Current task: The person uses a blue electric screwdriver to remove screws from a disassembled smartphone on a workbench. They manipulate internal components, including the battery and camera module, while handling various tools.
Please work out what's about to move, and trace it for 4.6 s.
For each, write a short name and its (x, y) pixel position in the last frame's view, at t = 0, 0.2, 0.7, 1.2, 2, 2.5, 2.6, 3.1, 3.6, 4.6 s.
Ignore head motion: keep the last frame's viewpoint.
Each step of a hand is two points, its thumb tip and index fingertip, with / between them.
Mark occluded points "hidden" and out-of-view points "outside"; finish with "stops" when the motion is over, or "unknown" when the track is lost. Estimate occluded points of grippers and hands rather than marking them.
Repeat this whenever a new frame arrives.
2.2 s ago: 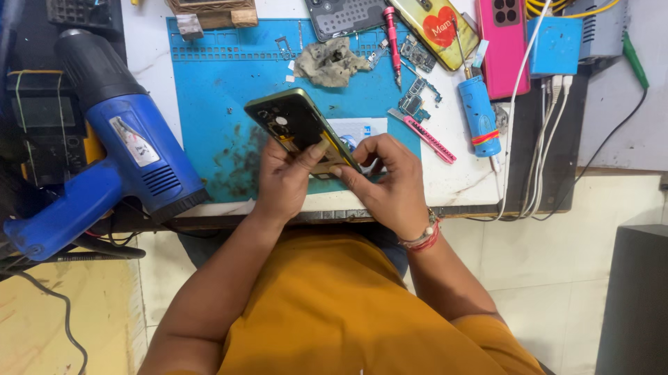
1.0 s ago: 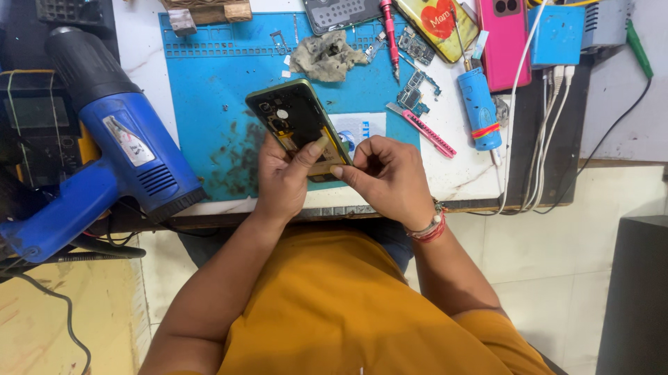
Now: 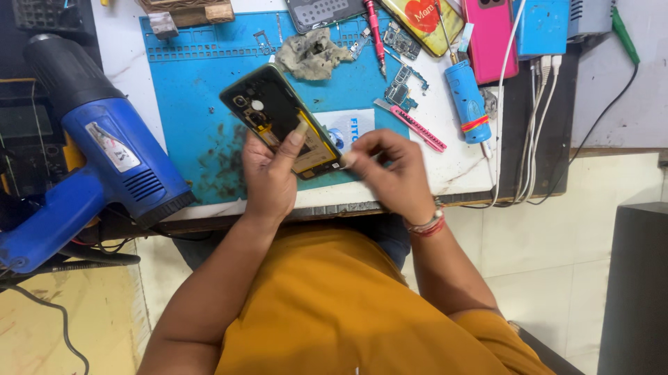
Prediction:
thin metal pry tool: hidden hidden hidden hidden hidden hidden hidden (383, 225) (362, 166) (358, 163)
left hand: (299, 133)/(289, 116) (289, 132)/(281, 113) (272, 131)/(275, 109) (280, 131)/(279, 103) (287, 130)/(283, 103) (287, 130)/(283, 103) (286, 130)/(280, 103) (290, 134)/(284, 112) (293, 133)/(286, 113) (296, 133)/(287, 115)
right hand: (348, 159)/(353, 153) (402, 109)/(410, 101) (350, 137)/(357, 131) (420, 134)/(429, 138) outside outside (625, 7)/outside (368, 200)/(351, 191) (341, 152)/(341, 135) (337, 141)/(338, 127)

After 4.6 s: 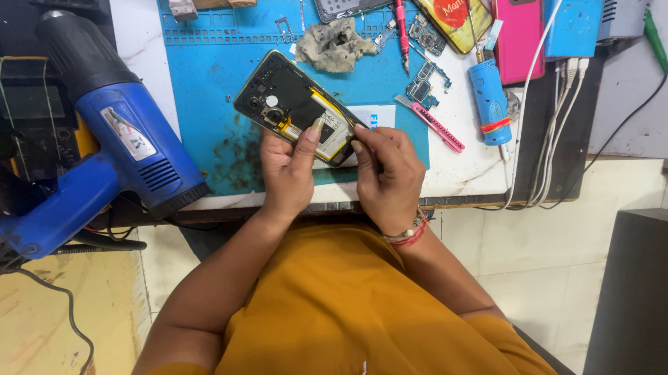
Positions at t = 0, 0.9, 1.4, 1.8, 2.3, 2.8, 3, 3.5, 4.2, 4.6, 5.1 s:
opened smartphone with exposed battery: (300, 109) (309, 119) (310, 126) (319, 134) (332, 145) (337, 147) (336, 149) (344, 151) (323, 127) (323, 152) (336, 170)
thin metal pry tool: (378, 167) (380, 121) (386, 147) (390, 138) (392, 97) (405, 92) (403, 89) (395, 82) (390, 137) (386, 170) (394, 172)
left hand: (314, 132)/(305, 113) (317, 135)/(315, 114) (330, 140)/(314, 115) (335, 147)/(324, 126) (349, 155)/(339, 130) (353, 158)/(346, 129) (353, 160)/(345, 129) (358, 162)/(354, 130) (290, 131)/(319, 110) (290, 133)/(309, 144) (293, 153)/(325, 164)
right hand: (357, 143)/(359, 129) (344, 131)/(350, 122) (359, 156)/(353, 151) (355, 142)/(364, 165) (364, 93)/(363, 122) (367, 87)/(364, 103) (360, 88)/(369, 111) (347, 97)/(380, 117) (358, 142)/(354, 137) (352, 170)/(354, 167) (364, 172)/(359, 167)

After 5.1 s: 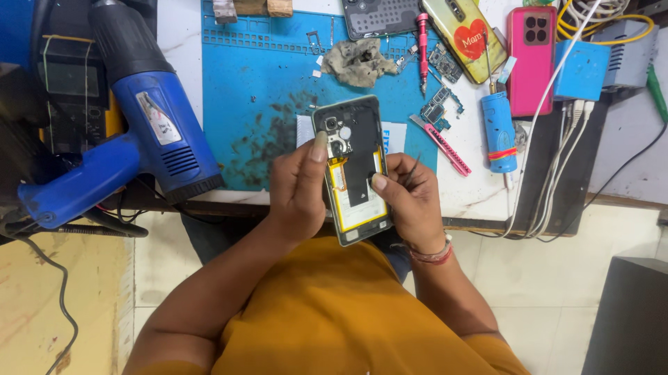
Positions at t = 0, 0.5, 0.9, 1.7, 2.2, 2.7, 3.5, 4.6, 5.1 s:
opened smartphone with exposed battery: (353, 171) (353, 170) (339, 158) (342, 152) (345, 151) (344, 126) (370, 146) (370, 162) (371, 165)
thin metal pry tool: (410, 175) (394, 141) (419, 107) (409, 108) stops
pink phone: (530, 61) (530, 61) (530, 61) outside hidden hidden hidden hidden hidden
left hand: (318, 148)/(344, 163) (332, 150)/(339, 161) (304, 138)/(330, 134) (336, 150)/(336, 140) (339, 150)/(338, 139) (358, 166)/(352, 129) (337, 151)/(341, 137) (348, 167)/(352, 155) (351, 175)/(345, 168)
right hand: (378, 177)/(373, 171) (349, 147)/(359, 134) (449, 100)/(461, 80) (643, 125)/(652, 118) (558, 148)/(600, 119) (355, 182)/(367, 129) (399, 156)/(405, 140) (405, 169)/(412, 156) (404, 177)/(411, 160)

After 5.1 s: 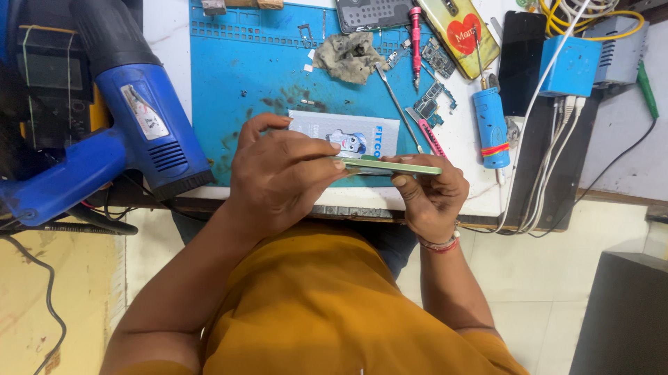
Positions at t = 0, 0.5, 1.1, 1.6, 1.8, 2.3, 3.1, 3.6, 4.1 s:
opened smartphone with exposed battery: (362, 165) (364, 171) (359, 168) (355, 162) (356, 154) (360, 166) (357, 144) (346, 141) (345, 142)
left hand: (342, 175)/(336, 168) (339, 180)/(349, 175) (346, 175)/(352, 165) (334, 163)/(308, 98) (321, 165)/(326, 134) (322, 176)/(332, 163) (312, 142)/(327, 128) (313, 125)/(331, 110) (332, 149)/(340, 132)
right hand: (395, 177)/(403, 160) (398, 184)/(409, 167) (395, 182)/(407, 167) (396, 176)/(403, 151) (397, 168)/(401, 147) (403, 179)/(414, 153) (408, 161)/(411, 143) (359, 178)/(351, 159) (361, 176)/(353, 158)

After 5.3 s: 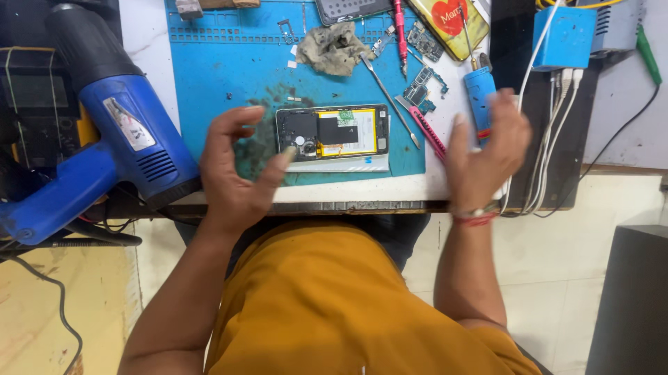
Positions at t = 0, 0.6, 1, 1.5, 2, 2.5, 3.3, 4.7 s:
blue electric screwdriver: (481, 100) (462, 156) (418, 172) (408, 162) (404, 159) (400, 157) (397, 158) (377, 161)
left hand: (287, 157)/(254, 114) (315, 173)/(295, 108) (354, 168)/(347, 118) (356, 167)/(340, 127) (354, 168)/(341, 127) stops
right hand: (465, 119)/(492, 97) (466, 162)/(463, 144) (410, 179)/(430, 158) (397, 171)/(419, 156) (395, 169)/(416, 154) (392, 168)/(413, 154) (390, 169)/(411, 153) (378, 175)/(397, 156)

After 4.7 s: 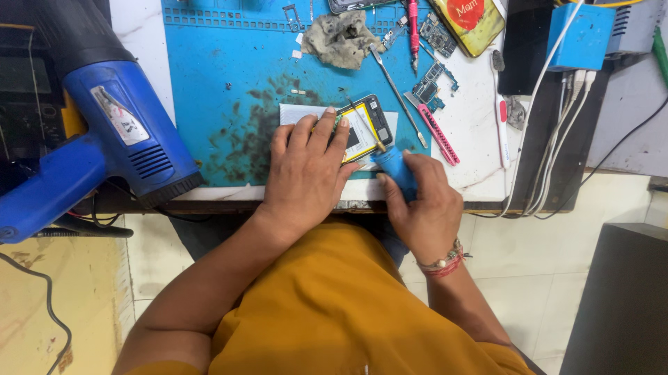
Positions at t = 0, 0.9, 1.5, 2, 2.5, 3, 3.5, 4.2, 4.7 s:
opened smartphone with exposed battery: (339, 138) (338, 138) (339, 139) (326, 147) (349, 132) stops
blue electric screwdriver: (396, 173) (387, 175) (386, 178) (382, 180) (394, 173) (388, 174) (384, 174) stops
left hand: (356, 169)/(345, 123) (355, 168)/(338, 126) (351, 170)/(338, 124) (339, 173)/(317, 145) (361, 163)/(340, 121) (350, 165)/(337, 126) (349, 166)/(334, 125) (349, 168)/(329, 130) (348, 169)/(330, 130)
right hand: (385, 175)/(406, 156) (374, 179)/(396, 162) (373, 181)/(394, 162) (369, 184)/(388, 161) (382, 176)/(403, 156) (375, 178)/(395, 158) (371, 179)/(390, 159) stops

